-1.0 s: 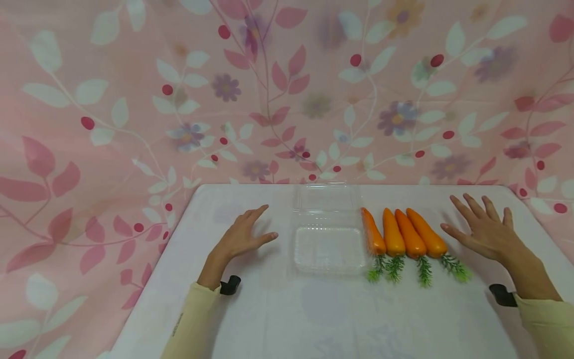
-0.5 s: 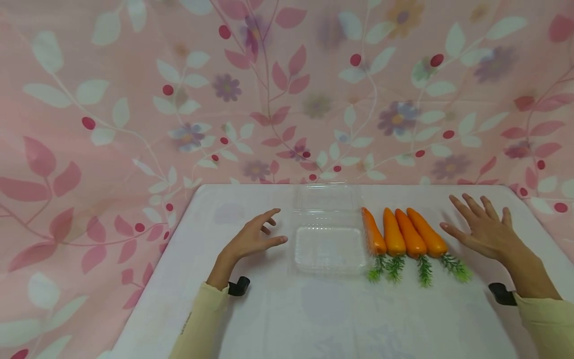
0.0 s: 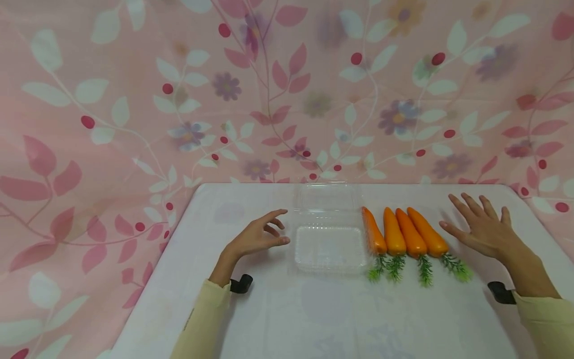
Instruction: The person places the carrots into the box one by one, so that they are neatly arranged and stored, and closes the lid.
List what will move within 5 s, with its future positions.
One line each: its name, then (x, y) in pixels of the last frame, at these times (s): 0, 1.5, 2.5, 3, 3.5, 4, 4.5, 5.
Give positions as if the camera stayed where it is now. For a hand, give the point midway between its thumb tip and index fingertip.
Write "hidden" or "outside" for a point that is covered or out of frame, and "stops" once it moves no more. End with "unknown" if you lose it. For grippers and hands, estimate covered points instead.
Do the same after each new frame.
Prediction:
orange carrot with green leaves: (430, 235) (430, 235) (430, 235) (430, 234) (434, 234) (439, 234) (448, 234) (446, 227)
right hand: (447, 211) (438, 212) (431, 228) (430, 229) (436, 230) (441, 231) (448, 231) (450, 229)

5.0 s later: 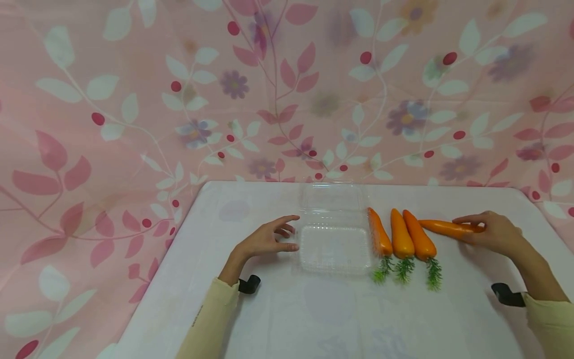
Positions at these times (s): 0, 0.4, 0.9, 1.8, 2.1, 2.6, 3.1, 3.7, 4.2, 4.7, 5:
orange carrot with green leaves: (454, 229) (459, 229) (457, 227) (458, 228) (455, 229) (452, 230) (452, 230) (452, 221) (432, 213) (407, 212) (391, 213)
right hand: (458, 232) (463, 230) (465, 221) (472, 230) (468, 229) (463, 231) (463, 231) (461, 220) (437, 213) (412, 215) (396, 216)

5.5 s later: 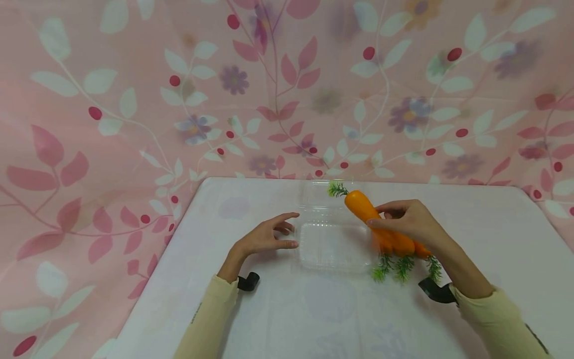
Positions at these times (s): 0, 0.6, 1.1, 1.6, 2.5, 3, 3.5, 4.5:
orange carrot with green leaves: (369, 215) (351, 228) (343, 236) (338, 246) (336, 258) stops
right hand: (371, 219) (351, 234) (343, 242) (337, 251) (335, 261) (335, 260) (337, 253) (371, 232)

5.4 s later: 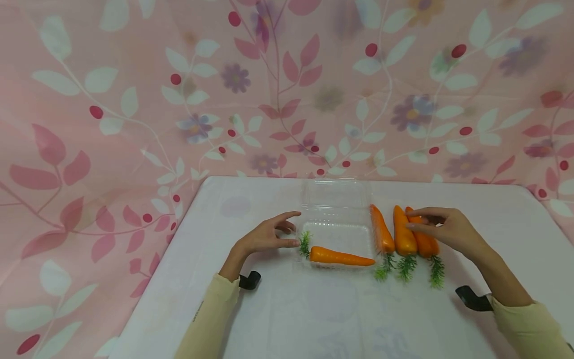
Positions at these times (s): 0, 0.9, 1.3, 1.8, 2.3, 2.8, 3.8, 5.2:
orange carrot with green leaves: (424, 236) (424, 236) (423, 234) (430, 234) (436, 234) (440, 234) stops
right hand: (409, 223) (422, 231) (422, 231) (430, 231) (435, 230) (438, 230) (452, 232) (450, 233)

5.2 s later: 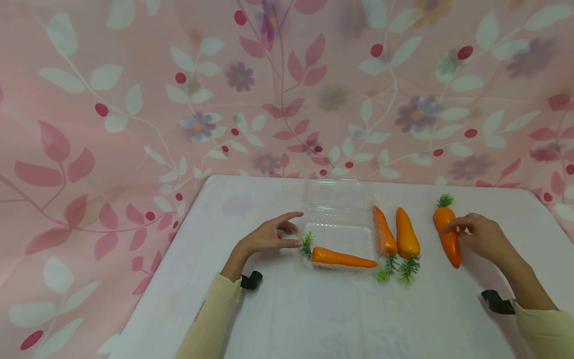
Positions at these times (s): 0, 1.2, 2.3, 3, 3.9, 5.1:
orange carrot with green leaves: (448, 234) (447, 234) (444, 234) (446, 227) (418, 218) (375, 219)
right hand: (454, 236) (458, 228) (451, 231) (449, 223) (418, 215) (374, 220)

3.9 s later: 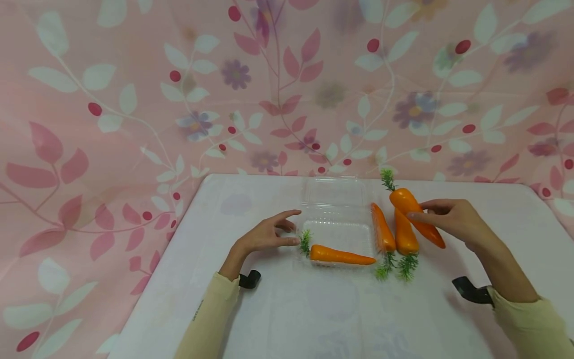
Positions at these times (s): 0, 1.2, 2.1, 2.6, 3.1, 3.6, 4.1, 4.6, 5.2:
orange carrot with green leaves: (416, 215) (373, 216) (353, 229) (347, 233) (343, 238) (341, 242) stops
right hand: (416, 212) (372, 217) (348, 231) (342, 235) (338, 242) stops

